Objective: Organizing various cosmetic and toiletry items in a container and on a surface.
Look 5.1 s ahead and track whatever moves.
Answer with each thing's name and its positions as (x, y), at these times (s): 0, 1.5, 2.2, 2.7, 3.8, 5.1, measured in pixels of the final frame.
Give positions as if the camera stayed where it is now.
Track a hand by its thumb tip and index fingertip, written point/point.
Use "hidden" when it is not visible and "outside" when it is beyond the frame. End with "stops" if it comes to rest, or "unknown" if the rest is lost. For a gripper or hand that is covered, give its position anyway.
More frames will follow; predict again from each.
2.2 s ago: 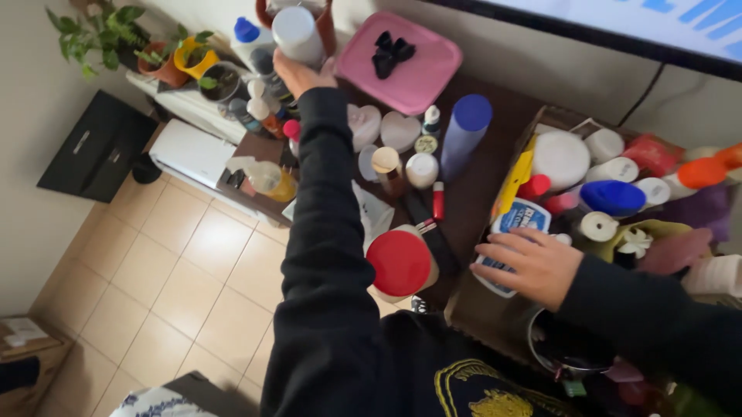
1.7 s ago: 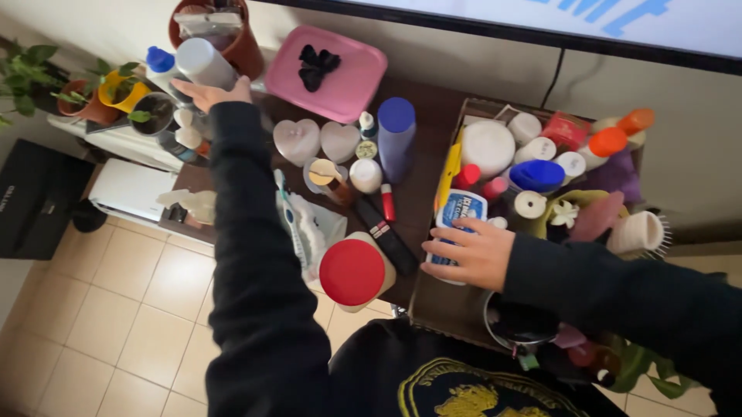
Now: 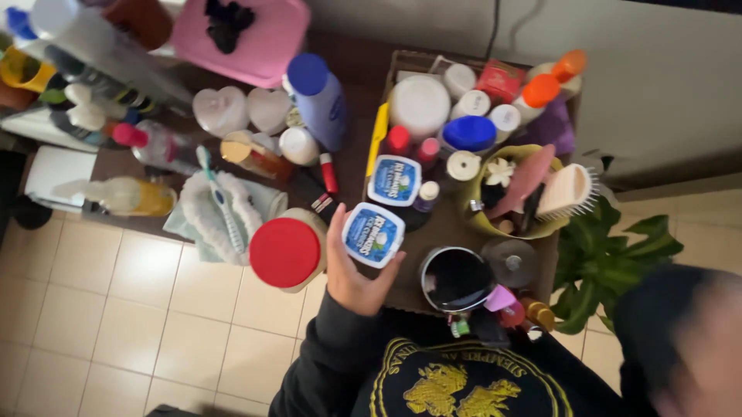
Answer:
Ice Breakers gum container: (372, 235) (242, 193) (259, 182) stops
Ice Breakers gum container: (394, 181) (344, 173) stops
purple spray bottle: (425, 198) (425, 198) (425, 198) (428, 197) (425, 92) (425, 92)
left hand: (399, 255)/(336, 208) (267, 201)/(220, 178) (287, 198)/(237, 161) (299, 230)/(264, 190) (412, 202)/(401, 174) (433, 242)/(412, 176)

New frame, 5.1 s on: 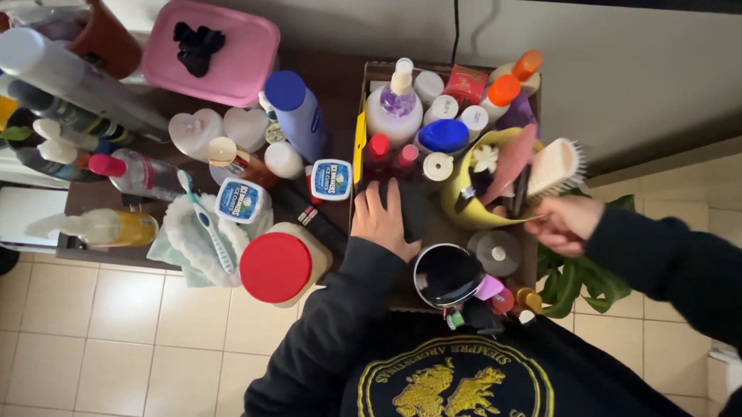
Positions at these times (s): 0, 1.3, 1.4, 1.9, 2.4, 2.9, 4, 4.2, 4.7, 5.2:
black-lidded jar with doodles: (402, 211) (300, 297) (282, 323) (311, 337) (325, 326) (331, 317) (346, 321) (347, 318) (358, 308) (352, 310)
yellow cup holding brushes: (493, 182) (442, 190) (412, 204) (383, 231) (391, 228) stops
slim perfume tube: (521, 313) (521, 313) (521, 313) (521, 313) (521, 313) (521, 313) (525, 326) (575, 319) (499, 143) (494, 130)
left hand: (417, 241)/(391, 178) (341, 325)/(259, 259) (323, 350)/(233, 290) (337, 366)/(267, 308) (352, 360)/(295, 290) (359, 352)/(310, 279) (376, 352)/(331, 286) (378, 349)/(338, 286) (387, 330)/(359, 282) (384, 332)/(352, 283)
right hand: (539, 213)/(538, 233) (529, 191)/(572, 214) (485, 197)/(510, 224) (429, 216)/(455, 228) (448, 227)/(465, 233) (517, 278)/(466, 257) (523, 338)/(518, 310) (584, 334)/(591, 302) (499, 144)/(510, 133) (513, 183)/(518, 152)

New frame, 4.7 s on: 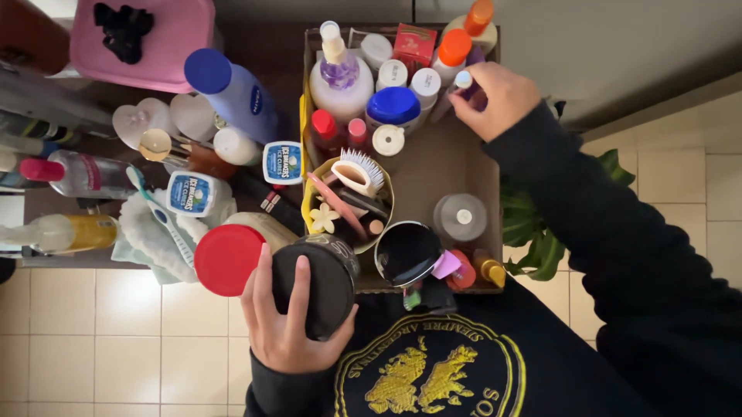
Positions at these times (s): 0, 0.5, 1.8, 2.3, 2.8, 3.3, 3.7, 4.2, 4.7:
black-lidded jar with doodles: (314, 285) (309, 286) (302, 288) (303, 289) (300, 291) (290, 296) (281, 301) (268, 302) (258, 307)
yellow cup holding brushes: (349, 205) (349, 205) (349, 205) (349, 205) (349, 205) (349, 205) (349, 205) (353, 195) (362, 232)
slim perfume tube: (452, 95) (448, 79) stops
bottle with coral-red cap: (460, 271) (460, 271) (462, 254) (464, 226) (463, 221) (485, 223) stops
metal tin cup with clips: (409, 254) (409, 254) (409, 254) (409, 254) (409, 254) (404, 241) (424, 244) (448, 243) (448, 243)
left hand: (346, 304)/(305, 259) (344, 306)/(299, 261) (335, 309)/(286, 265) (337, 309)/(289, 265) (334, 310)/(285, 266) (328, 312)/(275, 272) (320, 313)/(264, 276) (311, 316)/(247, 280) (304, 319)/(236, 287)
right hand: (454, 97)/(464, 83) (469, 137)/(469, 102) (467, 281)/(452, 245) (481, 248)/(483, 223) (494, 240)/(475, 222) (401, 221)/(405, 217) (428, 219)/(429, 213) (396, 191)/(410, 200) (402, 207)/(395, 204)

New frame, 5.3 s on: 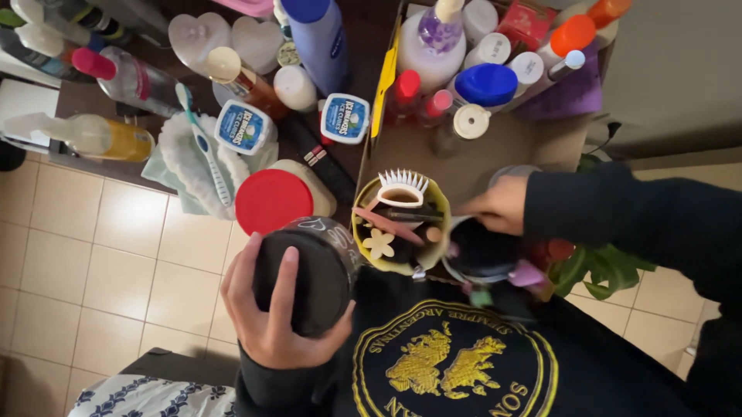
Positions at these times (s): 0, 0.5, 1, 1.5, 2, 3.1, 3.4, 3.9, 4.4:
black-lidded jar with doodles: (307, 276) (308, 262) (318, 260) (321, 272) (323, 265) (326, 259) (325, 254) (323, 258) (303, 259)
bottle with coral-red cap: (552, 249) (552, 249) (551, 239) (537, 235) (543, 234) (543, 234) (536, 239) (538, 263) (538, 263)
clear round bottle: (510, 180) (510, 180) (510, 180) (510, 180) (510, 180) (510, 180) (510, 180) (510, 180) (509, 213)
left hand: (343, 297)/(293, 250) (339, 286)/(290, 240) (346, 288)/(304, 237) (354, 293)/(304, 246) (351, 287)/(306, 240) (353, 282)/(312, 235) (352, 281)/(313, 230) (354, 288)/(306, 234) (310, 270)/(280, 240)
right hand: (488, 222)/(459, 215) (552, 210)/(519, 203) (549, 248)/(533, 227) (545, 249)/(531, 222) (535, 302)/(551, 264) (571, 280)/(582, 242) (536, 254)/(546, 218) (564, 223)/(550, 181) (504, 207)/(497, 195)

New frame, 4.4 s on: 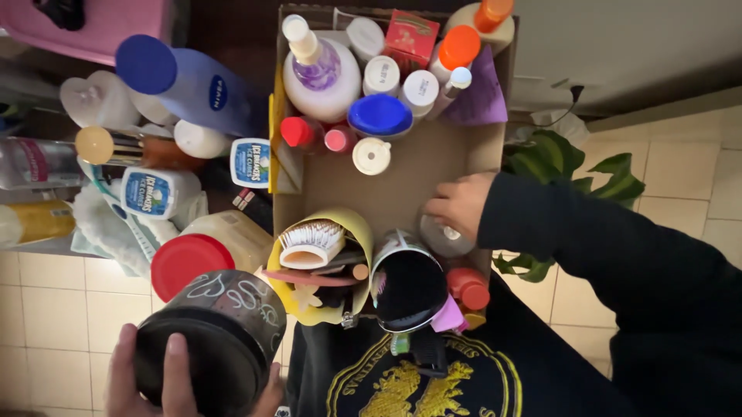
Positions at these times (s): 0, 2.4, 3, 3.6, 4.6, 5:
black-lidded jar with doodles: (210, 345) (226, 333) (216, 352) (276, 326) (374, 242) (167, 225)
slim perfume tube: (450, 91) (503, 269) (488, 268) stops
clear round bottle: (448, 229) (463, 224) (445, 232) stops
left hand: (225, 349)/(173, 337) (277, 347)/(186, 324) (272, 359)/(185, 337) (319, 353)/(252, 305) (353, 259)/(324, 179) (128, 253)/(129, 200)
right hand: (440, 225)/(433, 213) (495, 299)/(484, 263) (439, 227)/(425, 214) (493, 185)/(467, 149) (394, 218)/(361, 166) (406, 170)/(393, 138)

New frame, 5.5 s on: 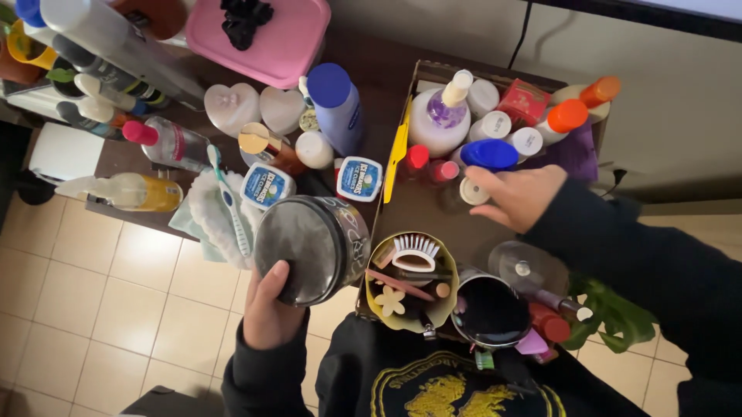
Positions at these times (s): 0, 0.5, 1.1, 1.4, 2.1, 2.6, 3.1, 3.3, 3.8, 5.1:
black-lidded jar with doodles: (311, 248) (311, 248) (320, 252) (310, 254) (341, 247) (341, 237) (388, 162) (386, 161) (397, 163) (472, 200)
clear bottle with cream cap: (471, 191) (531, 192) (554, 165) stops
small bottle with pink cap: (443, 171) (443, 171) (437, 176) (466, 199) hidden hidden hidden hidden hidden (573, 190)
small bottle with red cap: (415, 160) (415, 160) (415, 160) (415, 160) (415, 160) (418, 177) (460, 193) (515, 212) hidden (551, 197)
flat yellow packet: (395, 160) (395, 160) (395, 160) (395, 160) (395, 160) (395, 160) (395, 160) (395, 160) (395, 160) (395, 131)
left hand: (279, 267)/(285, 226) (280, 261)/(292, 225) (289, 268)/(299, 227) (280, 271)/(290, 236) (313, 261)/(320, 220) (315, 251)/(322, 210) (356, 169)/(384, 148) (356, 171)/(371, 139) (371, 176)/(376, 138) (393, 162)/(387, 158)
right hand: (474, 211)/(474, 177) (532, 210)/(536, 174) (443, 178)/(445, 172) (497, 217)/(484, 202) (497, 197)/(463, 170) (435, 196)/(418, 183) (483, 197)/(462, 182) (541, 220)/(520, 203) (488, 227)/(478, 171) (499, 204)/(491, 178)

